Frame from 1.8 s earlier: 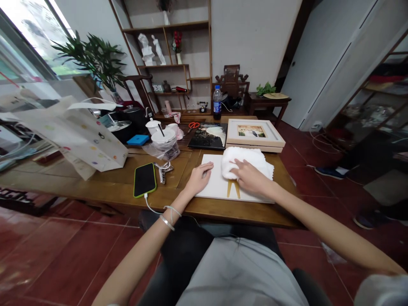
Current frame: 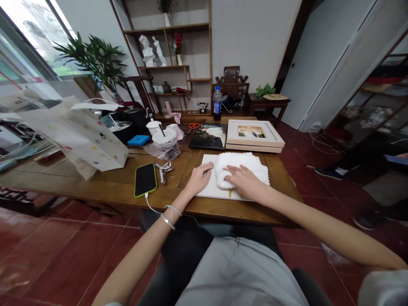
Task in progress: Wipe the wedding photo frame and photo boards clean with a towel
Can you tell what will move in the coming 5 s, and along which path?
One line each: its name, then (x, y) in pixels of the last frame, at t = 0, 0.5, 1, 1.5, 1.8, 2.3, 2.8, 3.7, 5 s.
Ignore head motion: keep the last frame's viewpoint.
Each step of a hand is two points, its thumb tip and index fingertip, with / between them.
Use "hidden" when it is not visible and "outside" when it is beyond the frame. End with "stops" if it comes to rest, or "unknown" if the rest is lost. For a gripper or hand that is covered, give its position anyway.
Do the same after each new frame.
white towel: (240, 169) (237, 166) (233, 180) (231, 158) (234, 164) (230, 185) (222, 148) (265, 160) (271, 197)
white wedding photo board: (215, 184) (220, 185) (229, 162) (232, 178) (218, 187) (230, 165) (233, 178) stops
right hand: (238, 182)/(226, 181) (226, 179)/(220, 174) (240, 195)/(229, 197) (226, 165)/(220, 164) (221, 176)/(218, 175) (237, 203)/(228, 203) (228, 159)/(217, 156) (268, 168)/(257, 163) (286, 223)/(267, 225)

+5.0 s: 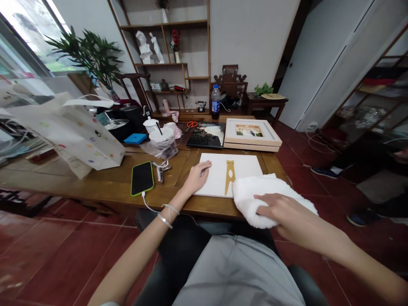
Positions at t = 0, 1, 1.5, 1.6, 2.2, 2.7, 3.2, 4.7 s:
white towel: (268, 195) (259, 186) (253, 162) (250, 159) (246, 177) (246, 168) (237, 161) (234, 185)
white wedding photo board: (229, 174) (225, 175) (230, 175) (230, 175) (215, 176) (227, 179) (226, 180) (228, 162)
right hand: (283, 220)/(264, 222) (267, 206)/(254, 210) (252, 171)/(244, 167) (245, 169)/(237, 164) (246, 200)/(232, 197) (245, 179)/(233, 178) (231, 175)/(222, 171) (224, 212)/(216, 205)

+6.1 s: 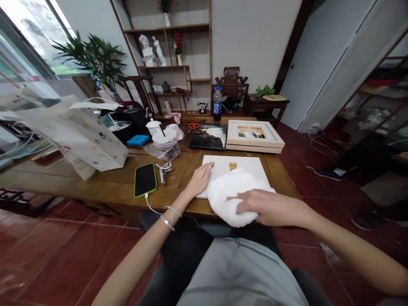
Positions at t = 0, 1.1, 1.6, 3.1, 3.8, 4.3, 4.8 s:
white towel: hidden (256, 171) (250, 165) (243, 176) (248, 167) (240, 170) (281, 164)
white wedding photo board: (231, 166) (229, 178) (232, 179) (214, 178) (222, 176) (216, 176) (242, 169)
left hand: (212, 167)/(216, 165) (214, 174)/(218, 166) (214, 175)/(219, 167) (204, 180)/(199, 168) (199, 166)/(199, 163) (189, 167)/(194, 157) (222, 186)/(217, 175)

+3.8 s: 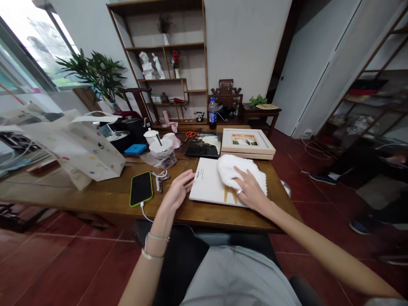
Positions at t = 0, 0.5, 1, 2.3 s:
white towel: (240, 173) (230, 176) (267, 169) (256, 182)
white wedding photo board: (215, 183) (208, 182) (234, 174) (195, 181)
left hand: (193, 173)/(194, 170) (182, 174)/(187, 165) (214, 192)/(210, 181) (190, 195)/(180, 187)
right hand: (236, 190)/(227, 183) (233, 201)/(229, 203) (254, 163)/(247, 164) (202, 155)/(198, 143)

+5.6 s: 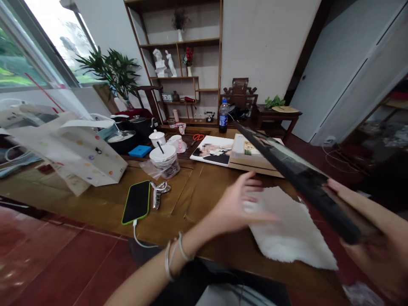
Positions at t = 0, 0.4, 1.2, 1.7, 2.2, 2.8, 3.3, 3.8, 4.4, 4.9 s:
white towel: (288, 226) (288, 226) (287, 218) (285, 216) (283, 214) (282, 217) (280, 210) (268, 194) (266, 252) (268, 190)
black wedding photo board: (300, 174) (238, 197) hidden hidden hidden (231, 216) (233, 212) (236, 213) (234, 207) (238, 214)
left hand: (262, 207)/(248, 175) (264, 239)/(256, 220) unknown
right hand: (326, 212)/(326, 185) (267, 243)/(243, 226) (289, 240)/(277, 234) unknown

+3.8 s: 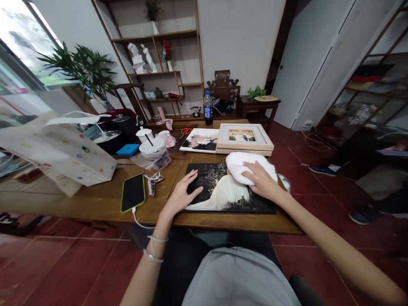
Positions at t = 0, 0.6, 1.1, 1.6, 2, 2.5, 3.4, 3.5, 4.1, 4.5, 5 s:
white towel: (251, 168) (248, 209) (250, 166) (236, 205) (247, 164) (239, 207) (234, 207) (235, 211) (232, 166) (223, 204) (231, 164)
black wedding photo board: (224, 187) (222, 182) (226, 188) (219, 176) (225, 188) (219, 177) (219, 175) (220, 177) (221, 188) (223, 173) (223, 187)
left hand: (202, 186)/(201, 173) (202, 186)/(201, 176) (203, 186)/(201, 176) (202, 186)/(201, 175) (200, 185)/(201, 175) (199, 184)/(201, 175) (199, 184)/(201, 176) (198, 184)/(201, 176) (194, 182)/(199, 172) (193, 178)/(198, 171) (194, 178)/(198, 171)
right hand: (256, 182)/(241, 175) (273, 241)/(247, 237) (251, 175)/(241, 170) (254, 232)/(232, 228) (248, 176)/(238, 171) (258, 236)/(235, 232) (248, 237)/(226, 230) (250, 243)/(227, 235) (229, 180)/(218, 173) (240, 230)/(218, 231) (218, 174)/(214, 169)

